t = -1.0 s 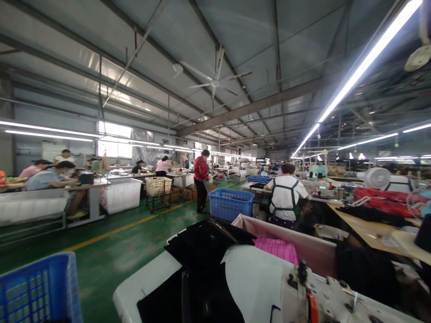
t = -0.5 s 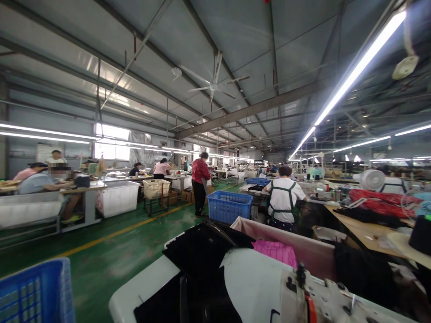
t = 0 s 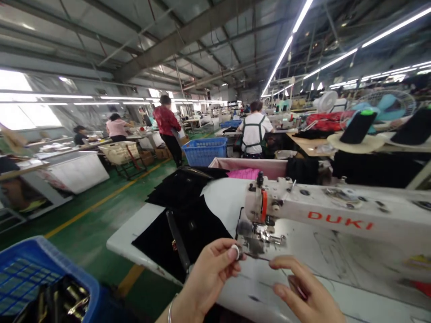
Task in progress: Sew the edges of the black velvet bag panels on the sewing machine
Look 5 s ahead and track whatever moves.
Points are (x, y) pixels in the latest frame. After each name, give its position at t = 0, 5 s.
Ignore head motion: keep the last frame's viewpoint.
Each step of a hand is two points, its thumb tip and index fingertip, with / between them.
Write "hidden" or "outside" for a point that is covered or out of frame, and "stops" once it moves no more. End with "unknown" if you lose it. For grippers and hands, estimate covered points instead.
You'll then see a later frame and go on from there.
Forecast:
left hand: (239, 251)/(240, 248) (247, 239)/(244, 222)

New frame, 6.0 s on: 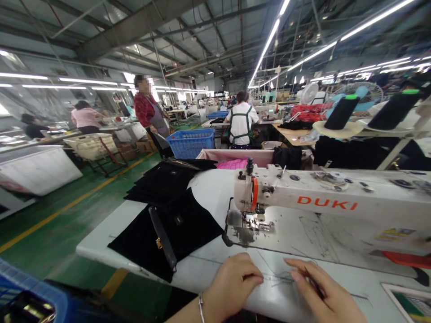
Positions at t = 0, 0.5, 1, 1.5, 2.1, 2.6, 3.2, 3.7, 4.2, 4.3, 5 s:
metal thread snips: (265, 251) (258, 250) (260, 246) (264, 244) (274, 235) (267, 225) (269, 224) (267, 225) (264, 226) (264, 227) (266, 231)
black sewing thread: (273, 277) (253, 268) (252, 271) (253, 270) (255, 274) (253, 275) (253, 265) (247, 276) (243, 278) (238, 270) (238, 279)
left hand: (263, 282)/(266, 285) (247, 272)/(252, 277) (247, 275)/(254, 278) (248, 275)/(255, 276) (253, 285)/(258, 287) (250, 284)/(255, 289) (247, 269)/(253, 272) (246, 294)/(250, 295) (242, 281)/(244, 286) (236, 277)/(238, 283) (237, 287)/(238, 292)

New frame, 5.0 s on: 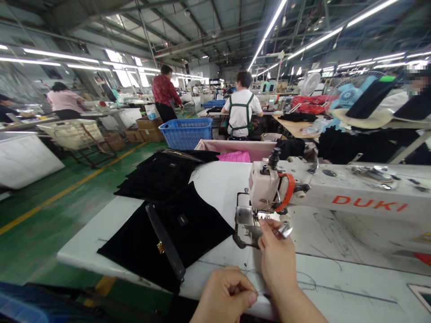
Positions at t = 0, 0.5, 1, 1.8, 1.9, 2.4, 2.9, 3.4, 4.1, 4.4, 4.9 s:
metal thread snips: (284, 231) (277, 228) (280, 243) (288, 245) (290, 244) (308, 244) (310, 244) (305, 244) (294, 249) (299, 246) (310, 247)
black sewing thread: (257, 287) (264, 285) (270, 216) (262, 220) (264, 222) (272, 223) (270, 227) (262, 219) (257, 221) (262, 226) (263, 219)
left hand: (257, 297)/(258, 302) (263, 303)/(269, 305) (267, 215)/(266, 212) (259, 215)/(255, 215) (262, 219)/(259, 220) (260, 225)/(259, 224) (261, 230)/(262, 225) (250, 213)/(254, 214) (250, 216)/(253, 217) (251, 221)/(254, 220) (253, 215)/(255, 214)
right hand: (264, 219)/(264, 223) (260, 224)/(259, 225) (264, 236)/(257, 236) (270, 234)/(262, 231) (272, 234)/(264, 232) (289, 229)/(280, 226) (287, 232)/(281, 229) (284, 234)/(278, 234) (273, 239)/(265, 240) (279, 236)/(273, 236) (286, 234)/(282, 236)

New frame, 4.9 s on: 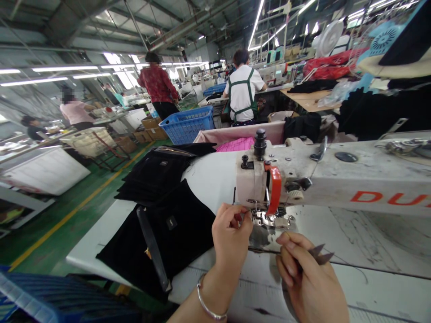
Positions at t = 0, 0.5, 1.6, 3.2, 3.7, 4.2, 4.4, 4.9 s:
metal thread snips: (319, 257) (319, 258) hidden (286, 252) (283, 247) (280, 241) (284, 239) (297, 282)
black sewing thread: (259, 220) (260, 220) (258, 215) (262, 225) (251, 221) (255, 223) (254, 213) (269, 227)
left hand: (247, 215)/(250, 214) (249, 216)/(251, 214) (251, 220)/(254, 215) (262, 226)/(261, 221) (252, 228)/(251, 227) (249, 224)/(258, 226) (247, 223)/(257, 215) (265, 225)/(266, 208)
right hand: (287, 239)/(283, 240) (290, 241)/(283, 241) (273, 270)/(260, 272) (260, 246)/(265, 242) unknown

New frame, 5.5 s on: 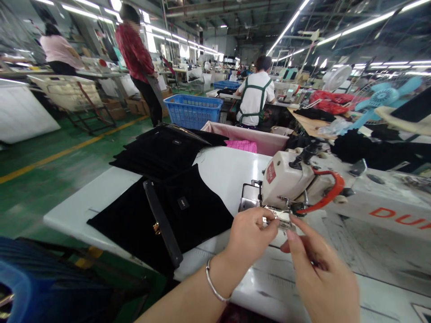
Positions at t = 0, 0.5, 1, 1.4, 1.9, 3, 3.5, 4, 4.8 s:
metal thread snips: (317, 264) (298, 255) (316, 237) (316, 238) (318, 240) hidden (346, 306) (326, 278) (303, 246)
black sewing thread: (284, 224) (272, 226) (272, 214) (269, 212) (272, 213) (265, 258) (290, 276) (296, 267) (276, 257)
left hand: (275, 223)/(276, 224) (269, 228)/(282, 222) (266, 208)/(266, 212) (263, 207)/(261, 213) (270, 210)/(268, 218) (252, 257)/(260, 259) (277, 268)/(285, 264) (270, 262)/(275, 267) (262, 221)/(262, 225)
right hand: (289, 236)/(293, 221) (279, 238)/(278, 234) (291, 219)/(290, 228) (286, 220)/(285, 228) (288, 222)/(284, 220) unknown

